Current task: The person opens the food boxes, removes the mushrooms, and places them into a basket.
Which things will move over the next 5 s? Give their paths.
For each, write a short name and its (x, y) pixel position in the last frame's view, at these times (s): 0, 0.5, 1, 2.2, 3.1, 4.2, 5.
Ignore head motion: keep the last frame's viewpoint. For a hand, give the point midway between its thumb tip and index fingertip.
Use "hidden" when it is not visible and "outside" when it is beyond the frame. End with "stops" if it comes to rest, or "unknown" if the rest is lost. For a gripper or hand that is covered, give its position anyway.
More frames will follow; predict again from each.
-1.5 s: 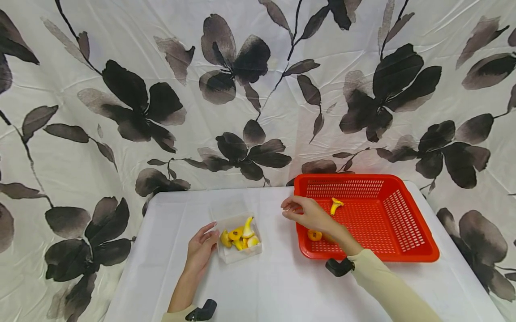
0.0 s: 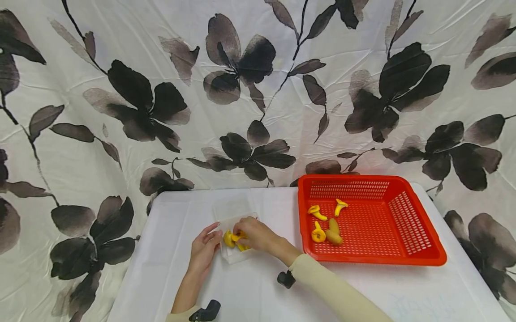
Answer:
small yellow chanterelle mushroom: (237, 240) (239, 240) (240, 234) (285, 208) (332, 214) (349, 237) (348, 244)
right hand: (229, 238) (230, 235) (235, 227) (281, 204) (327, 210) (341, 235) (322, 213)

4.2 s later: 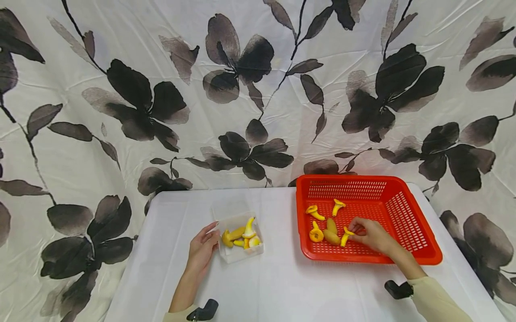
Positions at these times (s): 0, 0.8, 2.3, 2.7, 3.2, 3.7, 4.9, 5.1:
yellow mushroom with pale cap and curved stem: (249, 228) (249, 228) (249, 228) (249, 228) (243, 238) hidden (270, 211) (282, 207)
right hand: (339, 234) (320, 213) (245, 220) (236, 227) (233, 233) (236, 234) (264, 213) (276, 209)

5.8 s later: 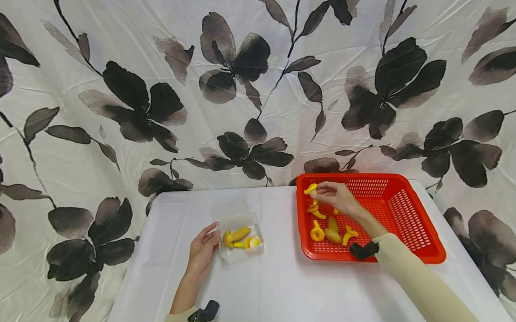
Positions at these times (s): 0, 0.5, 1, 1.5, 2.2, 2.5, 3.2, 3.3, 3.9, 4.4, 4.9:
yellow mushroom with pale cap and curved stem: (311, 190) (321, 195) (319, 201) stops
large thick-stemmed ochre mushroom: (235, 236) (235, 236) (235, 236) (235, 236) (235, 236) (235, 236) (235, 236) (235, 236) (231, 239) (232, 238) (238, 225)
right hand: (305, 193) (314, 195) (314, 201) (307, 194) (276, 195) (259, 204) (232, 230) (230, 232) (227, 237) (230, 237) (231, 227)

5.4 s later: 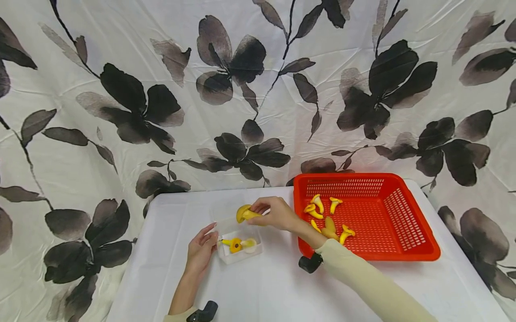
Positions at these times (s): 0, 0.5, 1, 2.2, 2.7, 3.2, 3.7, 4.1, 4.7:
large thick-stemmed ochre mushroom: (248, 214) (275, 205) (308, 201) (345, 214) stops
right hand: (242, 216) (268, 206) (299, 201) (338, 217) (333, 210) (311, 201) (286, 198) (263, 205) (239, 228)

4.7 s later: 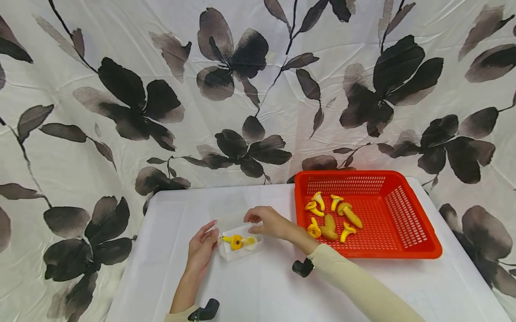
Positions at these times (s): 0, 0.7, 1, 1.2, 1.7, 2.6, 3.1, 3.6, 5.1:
yellow mushroom with round white cap: (250, 241) (248, 240) (247, 239) (248, 235) (261, 223) (307, 206) (318, 208) (318, 216) (314, 215)
right hand: (240, 226) (231, 242) (228, 233) (231, 224) (248, 209) (297, 190) (308, 193) (309, 203) (274, 197)

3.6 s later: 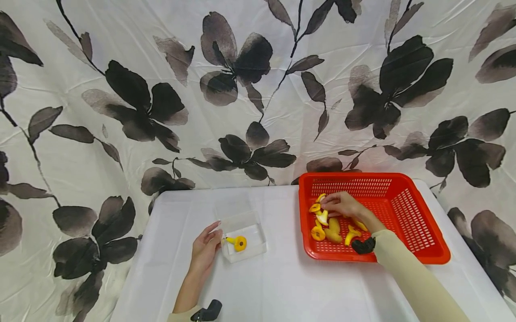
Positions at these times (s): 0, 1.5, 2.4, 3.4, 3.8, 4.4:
yellow chanterelle mushroom with dark-centered cap: (239, 242) (239, 242) (239, 242) (238, 243) (242, 239) (257, 217)
right hand: (313, 204) (277, 198) (237, 222) (232, 242) (234, 236) (252, 215)

